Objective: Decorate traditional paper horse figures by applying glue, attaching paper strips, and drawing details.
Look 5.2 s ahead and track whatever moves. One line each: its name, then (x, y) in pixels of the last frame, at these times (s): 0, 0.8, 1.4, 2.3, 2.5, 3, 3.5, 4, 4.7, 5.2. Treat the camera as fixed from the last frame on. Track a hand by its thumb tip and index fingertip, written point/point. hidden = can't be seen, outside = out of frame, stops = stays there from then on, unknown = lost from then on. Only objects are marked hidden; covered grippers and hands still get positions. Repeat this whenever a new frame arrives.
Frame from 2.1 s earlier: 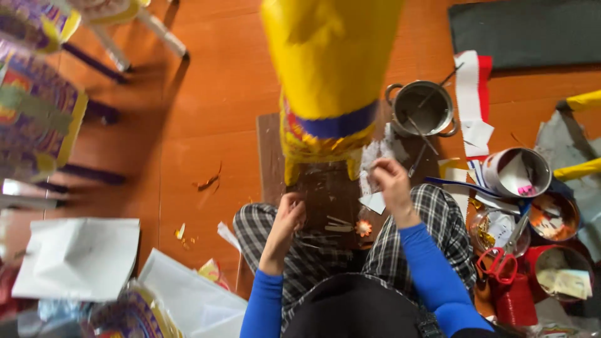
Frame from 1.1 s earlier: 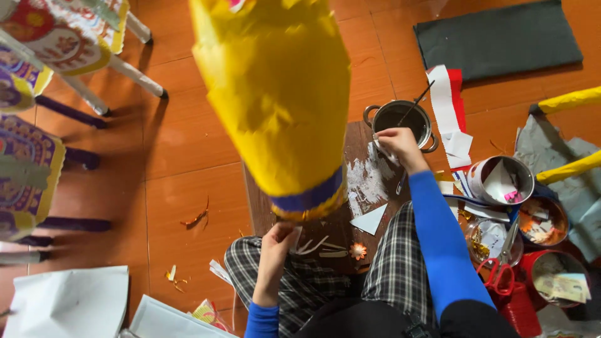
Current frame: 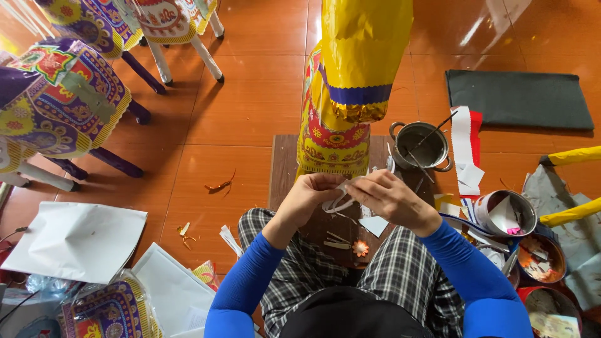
white fringed paper strip: (332, 204) (340, 186) (349, 164) (340, 148) (338, 146) (331, 154) stops
white fringed paper strip: (349, 197) (388, 150) (375, 155) (370, 136) (373, 143) (326, 152) stops
left hand: (341, 193)/(342, 178) (318, 120)/(314, 94) (331, 128)/(330, 94) (322, 118)/(327, 82) (321, 116)/(326, 81) (283, 165)/(282, 151) (315, 229)/(316, 221) (304, 228)/(303, 225) (301, 233)/(300, 230) (301, 232)/(298, 230)
right hand: (355, 189)/(345, 186) (403, 112)/(397, 92) (400, 100)/(397, 84) (400, 103)/(390, 87) (401, 104)/(391, 87) (391, 186)/(393, 185) (372, 217)/(372, 215) (503, 278)/(499, 274) (535, 277)/(536, 277) (526, 274)/(525, 274)

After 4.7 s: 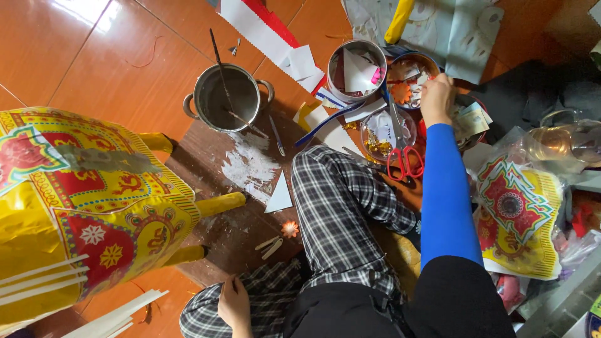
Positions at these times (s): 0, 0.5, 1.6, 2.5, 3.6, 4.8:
black and white paper eye: hidden hidden (407, 92) (323, 139) outside outside
left hand: (236, 279)/(234, 275) (236, 277)/(234, 275) (235, 277)/(234, 276) (255, 245)/(252, 234) outside outside
right hand: (426, 85)/(427, 84) (418, 91)/(417, 93) (413, 95)/(411, 80) (337, 148)/(327, 145) (188, 320)/(187, 314) outside

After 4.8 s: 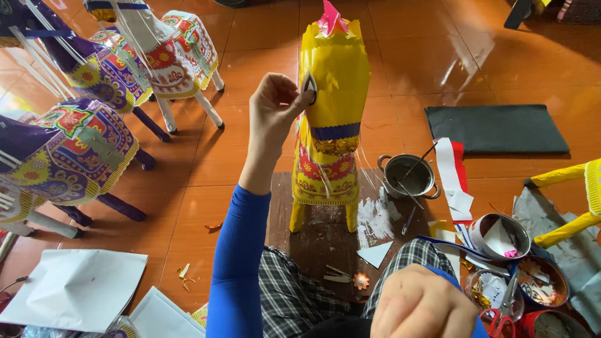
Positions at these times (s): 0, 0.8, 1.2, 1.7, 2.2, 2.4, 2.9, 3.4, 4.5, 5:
small black and white paper eye: hidden hidden hidden hidden hidden hidden hidden hidden (413, 272) (514, 298)
left hand: (311, 92)/(296, 88) (301, 99)/(303, 86) (295, 110)/(310, 81) (296, 111)/(313, 80) (295, 107)/(314, 79) (286, 106)/(304, 79) (293, 111)/(313, 85) (215, 210)/(211, 197) (283, 247)/(286, 237) (286, 246)/(288, 239)
right hand: outside (368, 88)/(378, 83) (371, 82)/(374, 72) (381, 82)/(372, 75) (378, 95)/(359, 85) (380, 96)/(361, 84) (375, 100)/(360, 86) (390, 243)/(394, 257) (415, 276)/(416, 269) (518, 301)/(522, 301)

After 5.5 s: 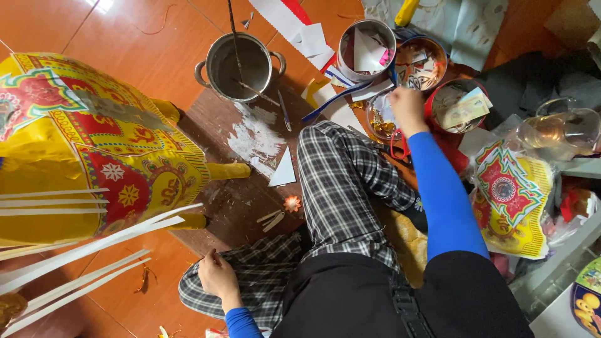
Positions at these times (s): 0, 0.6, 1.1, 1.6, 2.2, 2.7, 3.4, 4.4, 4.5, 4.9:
red-handled scissors: (399, 143) (399, 143) (399, 143) (399, 143) (403, 136) (408, 136) (406, 131) stops
right hand: (393, 95)/(390, 97) (383, 105)/(390, 107) (384, 104)/(387, 107) (384, 103)/(375, 89) (389, 104)/(391, 102) (396, 103)/(400, 104) (388, 97)/(384, 90) (396, 91)/(409, 93) (399, 84)/(413, 87) (395, 83)/(398, 71)

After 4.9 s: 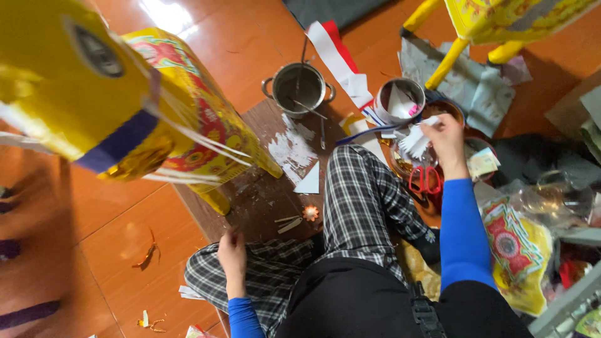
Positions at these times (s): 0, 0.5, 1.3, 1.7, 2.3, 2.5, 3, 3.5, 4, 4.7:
white feathered paper cutout: (416, 139) (244, 205) (49, 80) (66, 82) (77, 85) (67, 90) (68, 88) (62, 90) (70, 95) (78, 90)
left hand: (241, 235)/(235, 227) (248, 218)/(238, 212) (75, 119)/(35, 75) (82, 112)/(25, 64) (96, 123)/outside (87, 124)/outside (84, 125)/(9, 85) (104, 176)/(85, 144) (101, 195)/(100, 149) (71, 158)/(33, 122)
right hand: (423, 127)/(427, 119) (248, 210)/(237, 190) (73, 103)/(27, 73) (86, 100)/(40, 73) (126, 98)/(89, 95) (151, 123)/(126, 131) (140, 68)/(86, 73) (117, 85)/(57, 78) (136, 100)/(101, 73) (277, 122)/(264, 127)

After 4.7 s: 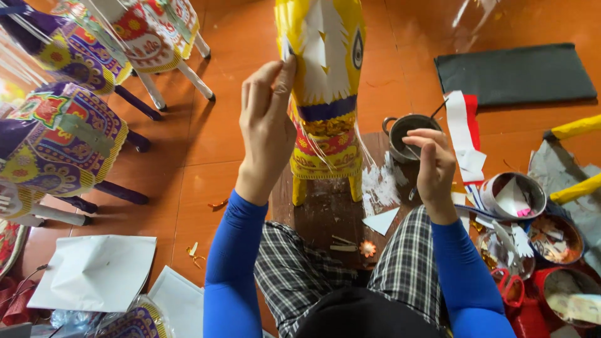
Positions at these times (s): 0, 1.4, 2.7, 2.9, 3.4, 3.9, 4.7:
yellow paper horse: (324, 99) (321, 98) (338, 94) (337, 93) (337, 92) (338, 95) (355, 103)
black and white paper eye: (285, 50) (303, 53) stops
white and blue pen-like tool: (412, 192) (411, 185) outside outside outside outside (369, 183)
left hand: (283, 92)/(293, 58) (307, 123)/(280, 75) (330, 106)/(306, 61) (331, 102)/(305, 59) (329, 100)/(304, 60) (330, 105)/(305, 64) (276, 218)/(274, 215)
right hand: (427, 141)/(404, 142) (409, 182)/(407, 183) outside outside outside outside (355, 195)/(356, 169)

